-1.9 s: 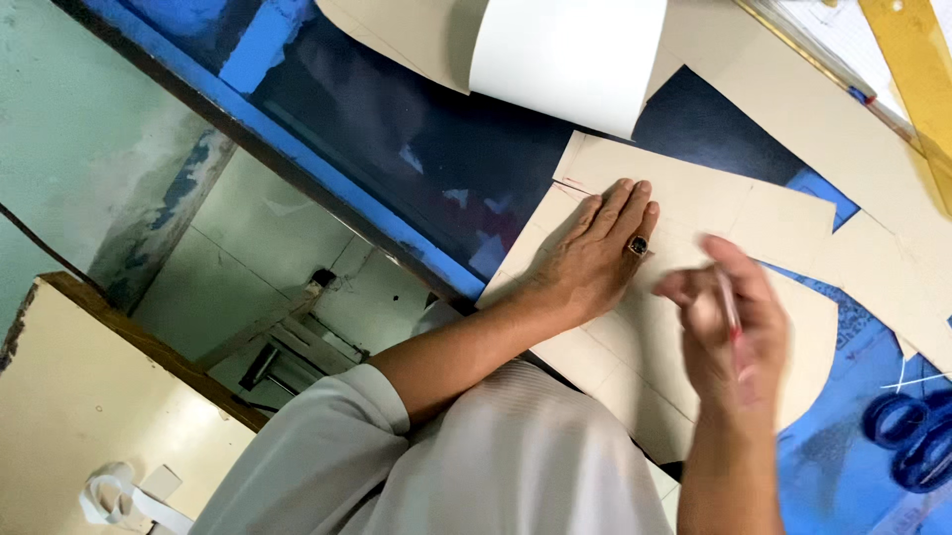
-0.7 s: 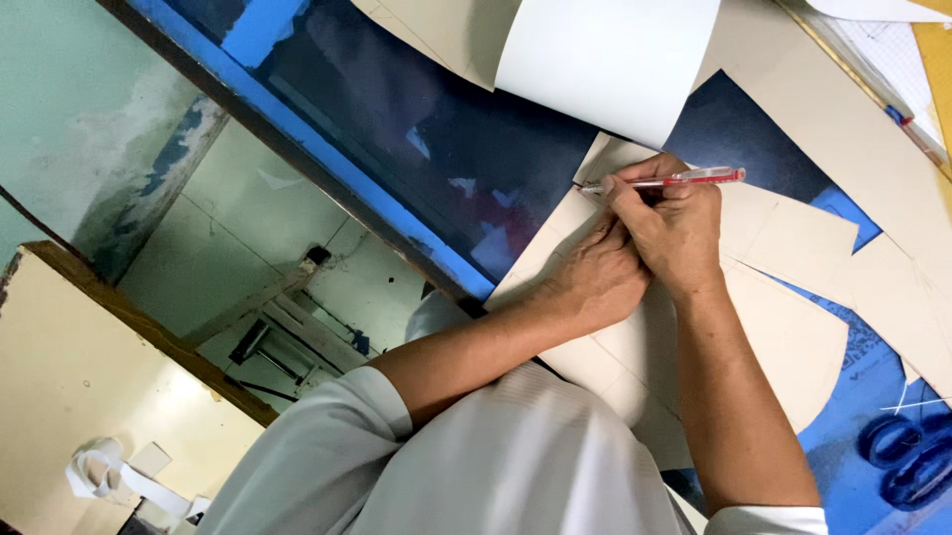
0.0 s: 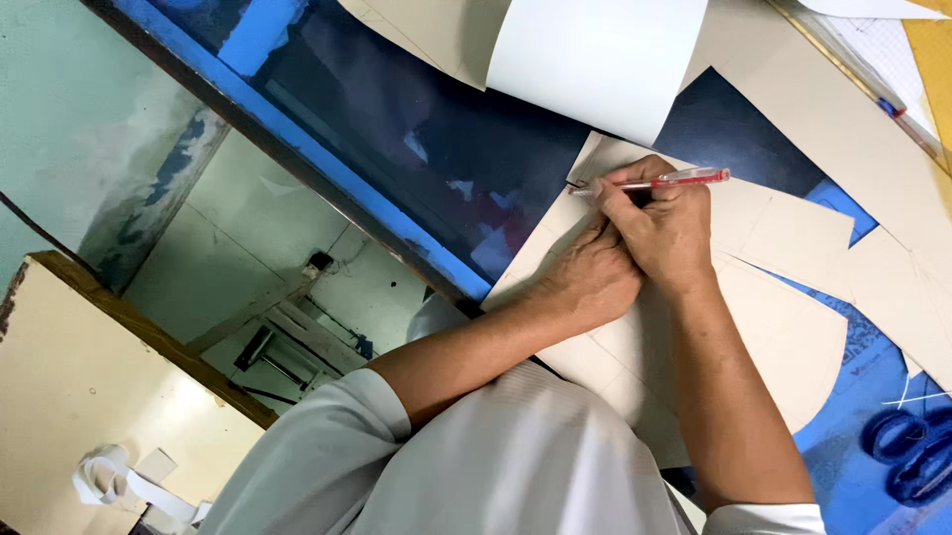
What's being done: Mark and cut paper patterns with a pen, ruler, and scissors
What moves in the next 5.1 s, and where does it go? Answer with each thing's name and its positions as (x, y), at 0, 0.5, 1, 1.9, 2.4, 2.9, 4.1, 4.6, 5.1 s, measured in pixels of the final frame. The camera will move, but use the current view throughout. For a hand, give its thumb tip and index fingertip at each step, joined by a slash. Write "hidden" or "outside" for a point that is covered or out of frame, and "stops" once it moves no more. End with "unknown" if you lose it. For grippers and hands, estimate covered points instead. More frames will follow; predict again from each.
red and clear pen: (657, 181) (759, 299) (762, 370) (780, 372) stops
blue-handled scissors: (915, 449) (915, 449) (915, 449) outside outside outside (821, 376) (818, 378) (903, 408)
wide tan pattern strip: (718, 211) (718, 211) (720, 211) (922, 102) (832, 152) (827, 240) (887, 174) (864, 172) (837, 154)
left hand: (651, 257)/(654, 253) (662, 263)/(670, 216) (665, 228)/(660, 210) (921, 145)/(879, 110) (873, 206)/(851, 151) (844, 291)/(851, 271) outside outside outside/(922, 296)
right hand: (594, 186)/(604, 183) (747, 280)/(753, 255) (734, 359)/(765, 328) (923, 451)/outside outside/(942, 488) outside (739, 420)/(737, 423) (734, 418)/(739, 425) (803, 425)/(788, 386)

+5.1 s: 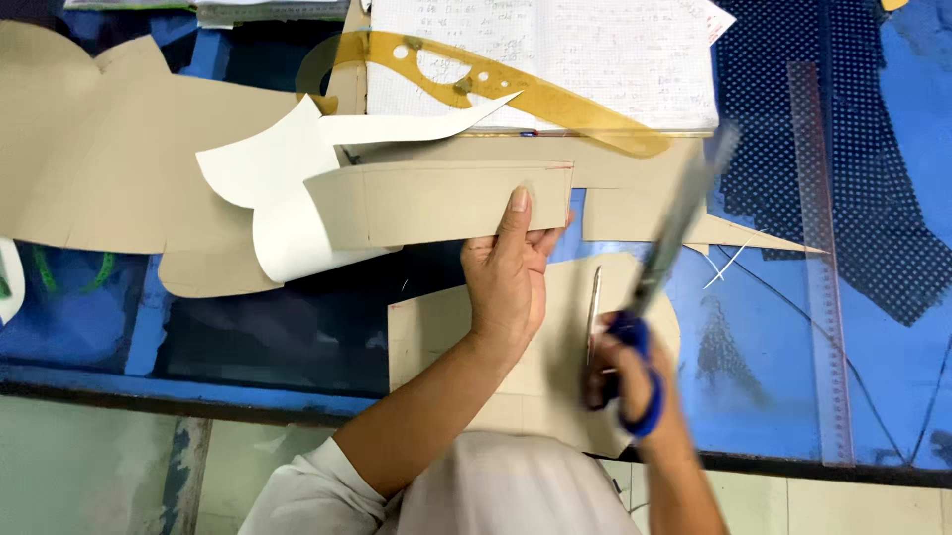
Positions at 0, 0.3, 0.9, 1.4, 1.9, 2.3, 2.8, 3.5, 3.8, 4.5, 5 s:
red and clear pen: (592, 315) (592, 315) (592, 315) (586, 299) (777, 326) (847, 374) (865, 358) (888, 347) (742, 381) (614, 483) (715, 446)
blue-handled scissors: (650, 290) (780, 320) (768, 323) (767, 312) stops
clear straight ruler: (821, 265) (821, 265) (821, 265) (821, 265) (821, 265) (820, 234) (833, 272) (880, 256) (716, 262) (590, 317) (591, 344)
large tan sleeve pattern: (538, 354) (538, 354) (538, 354) (538, 354) (538, 354) (538, 354) (550, 349) (436, 197) (448, 287) (454, 322) (459, 326)
wide tan pattern strip: (442, 202) (456, 193) (540, 189) (544, 190) (540, 192) (693, 164) (736, 130) (736, 130) (736, 130) hidden hidden
narrow tan pattern strip: (511, 387) (511, 387) (511, 387) (480, 367) (548, 202) (713, 137) (736, 126) (736, 126) hidden hidden hidden
left hand: (523, 201)/(522, 238) (522, 219)/(520, 195) (466, 233)/(471, 202) (491, 399)/(485, 365) (502, 239)/(489, 205) (592, 179)/(551, 170) (563, 319)/(540, 258) (457, 284)/(440, 297) (448, 378)/(470, 401) (540, 307)/(535, 273) (563, 321)/(554, 270)
right hand: (600, 346)/(590, 327) (734, 347)/(765, 366) (735, 369)/(765, 353) (587, 329)/(610, 290) (735, 333)/(756, 326) (813, 379)/(834, 383) (808, 374)/(852, 376) (825, 340)/(863, 316) (702, 380)/(735, 348) (593, 489)/(624, 453) (697, 451)/(703, 426)

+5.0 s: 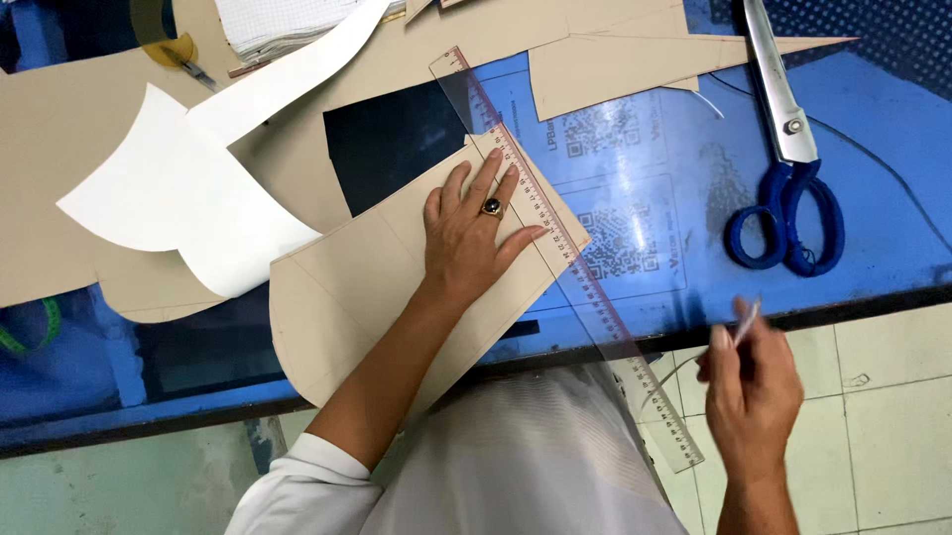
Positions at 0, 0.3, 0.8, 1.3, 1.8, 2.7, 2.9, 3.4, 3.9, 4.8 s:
red and clear pen: (742, 327) (703, 309) (688, 270) (673, 274) (653, 283) (553, 136) (598, 222) (689, 393) (918, 154) (799, 176)
clear straight ruler: (565, 260) (571, 258) (565, 239) (566, 237) (561, 237) (546, 235) (554, 247) (557, 225) (857, 27) (828, 165)
large tan sleeve pattern: (419, 275) (424, 275) (433, 279) (433, 276) (433, 278) (425, 281) (422, 284) (422, 282) (406, 292) (410, 292)
left hand: (542, 230)/(515, 173) (557, 244)/(517, 170) (561, 238)/(515, 167) (562, 237)/(516, 167) (562, 235)/(515, 167) (566, 238)/(516, 170) (562, 238)/(513, 167) (560, 238)/(508, 162) (534, 289)/(511, 230) (544, 379)/(537, 296)
right hand: (722, 336)/(725, 305) (699, 274)/(682, 248) (636, 251)/(627, 230) (617, 246)/(609, 244) (614, 249)/(606, 248) (521, 130)/(519, 130) (575, 209)/(574, 208) (652, 375)/(687, 366) (875, 125)/(925, 104) (746, 228)/(774, 189)

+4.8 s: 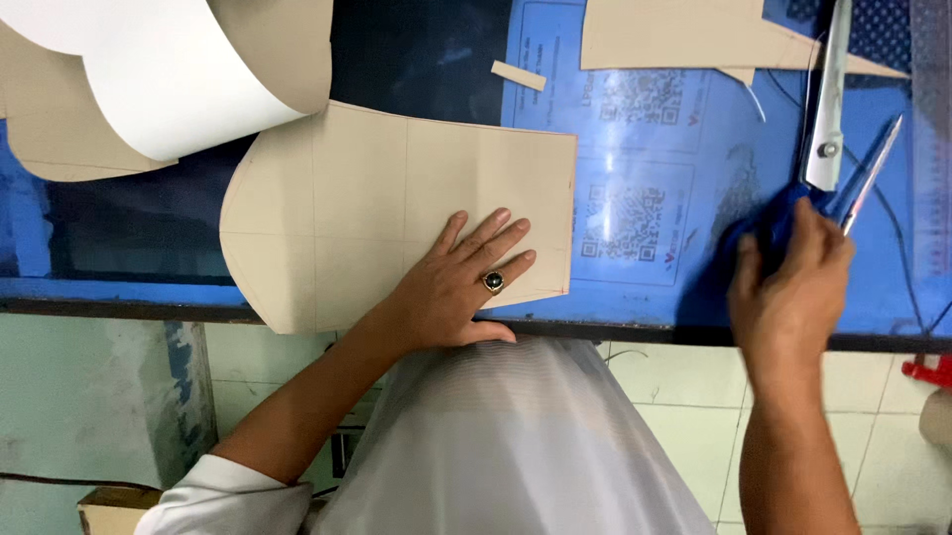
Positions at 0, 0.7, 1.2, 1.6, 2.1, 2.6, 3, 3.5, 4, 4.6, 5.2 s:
blue-handled scissors: (817, 163) (663, 364) (586, 384) (577, 367) (577, 364) (579, 354) (577, 340) (587, 328) (589, 326) (586, 317) (678, 351)
large tan sleeve pattern: (394, 220) (403, 206) (406, 203) (407, 203) (408, 205) (408, 203) (410, 218) (416, 232) (415, 240) (418, 252) (402, 241)
left hand: (515, 344)/(532, 257) (528, 293)/(534, 267) (532, 292)/(535, 261) (530, 292)/(534, 260) (530, 291)/(533, 258) (534, 271)/(527, 277) (534, 283)/(532, 284) (537, 307)/(542, 303) (540, 306)/(542, 304) (540, 323)/(541, 323) (529, 301)/(524, 302)
right hand: (755, 237)/(798, 203) (640, 410)/(647, 416) (570, 447)/(557, 423) (557, 419)/(551, 406) (565, 423)/(551, 414) (562, 412)/(551, 409) (562, 404)/(551, 391) (568, 393)/(555, 386) (580, 391)/(564, 388) (576, 381)/(559, 376) (634, 401)/(621, 374)

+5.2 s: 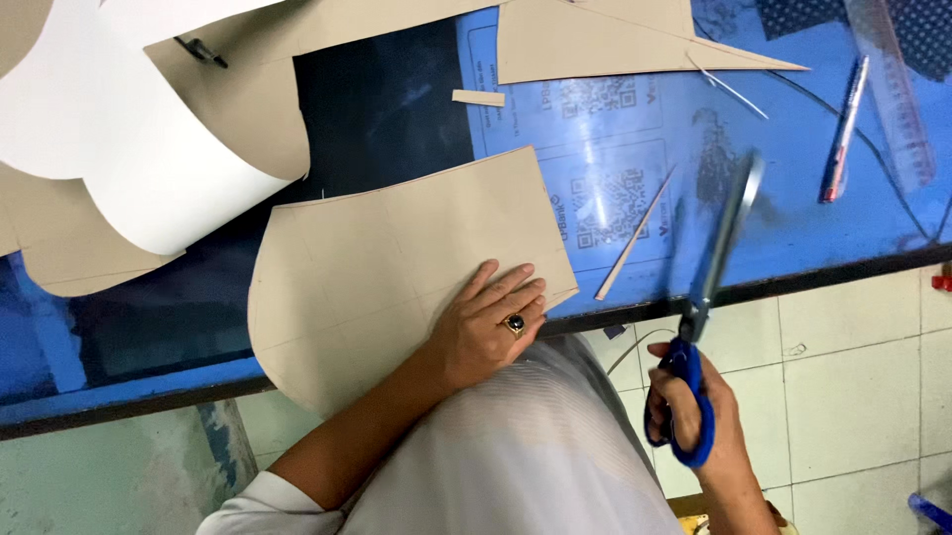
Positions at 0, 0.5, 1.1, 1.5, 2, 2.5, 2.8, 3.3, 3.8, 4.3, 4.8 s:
blue-handled scissors: (695, 320) (762, 192) outside outside outside stops
large tan sleeve pattern: (408, 278) (400, 283) (402, 270) (414, 270) (486, 240) (468, 119) (438, 107) (381, 6) hidden (644, 82) (437, 161)
small rectangular paper scrap: (478, 97) (493, 99) (703, 229) stops
left hand: (540, 306)/(536, 307) (538, 141)/(498, 77) (534, 173)/(523, 164) (277, 350)/(223, 373) (378, 337)/(370, 337) (292, 152)/(263, 137) (230, 65)/(203, 46) (341, 102)/(316, 73) (430, 166)/(481, 91) (282, 210)/(307, 167) (364, 179)/(331, 155)
right hand: (666, 379)/(647, 355) (713, 241)/(744, 243) (743, 52)/(797, 39) (738, 54)/(770, 43) (564, 181)/(550, 61) (621, 128)/(625, 121) (601, 148)/(603, 145) (566, 122)/(556, 107) (661, 86)/(681, 10) outside (623, 70)/(624, 71)

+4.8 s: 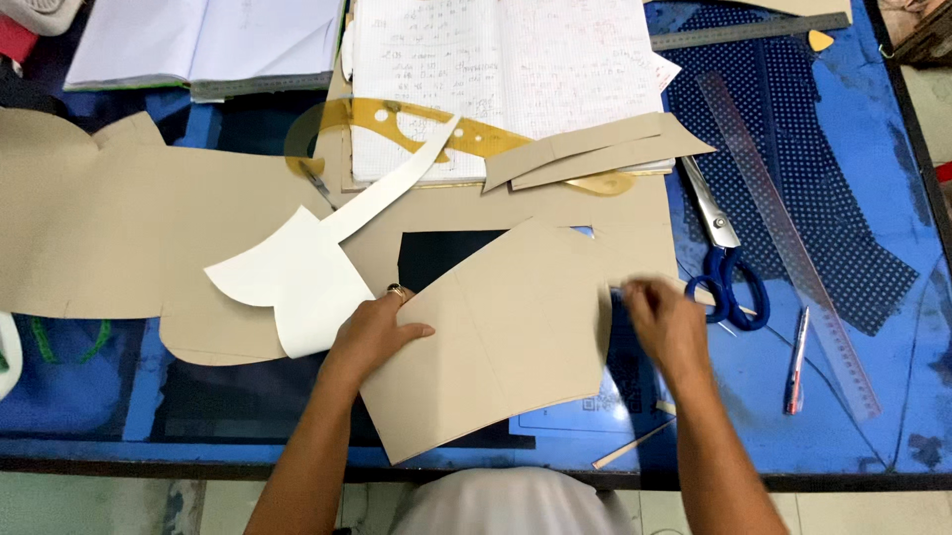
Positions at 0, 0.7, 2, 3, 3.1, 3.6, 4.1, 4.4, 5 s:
large tan sleeve pattern: (491, 334) (499, 391) (499, 391) (499, 391) (499, 391) (492, 384) (471, 425) (438, 361) (452, 376)
wide tan pattern strip: (613, 156) (627, 160) (485, 356) (497, 359) (500, 358) (492, 330) (503, 346) (437, 294) (454, 308)
narrow tan pattern strip: (573, 144) (568, 163) (478, 346) (523, 380) (526, 378) (526, 341) (513, 358) (453, 303) (469, 318)
yellow French curve ruler: (461, 135) (461, 135) (461, 135) (461, 135) (461, 135) (461, 135) (461, 135) (461, 135) (440, 138)
left hand: (433, 329)/(412, 307) (511, 365)/(491, 314) (402, 348)/(397, 336) (490, 373)/(483, 330) (493, 376)/(489, 332) (484, 344)/(478, 323) (460, 383)/(464, 300) (427, 352)/(423, 338) (428, 347)/(415, 311)
right hand: (623, 292)/(626, 291) (584, 195)/(587, 143) (519, 376)/(531, 323) (630, 387)/(645, 371) (615, 390)/(631, 377) (626, 407)/(638, 388) (621, 388)/(632, 374) (601, 316)/(611, 300) (529, 186)/(546, 145)

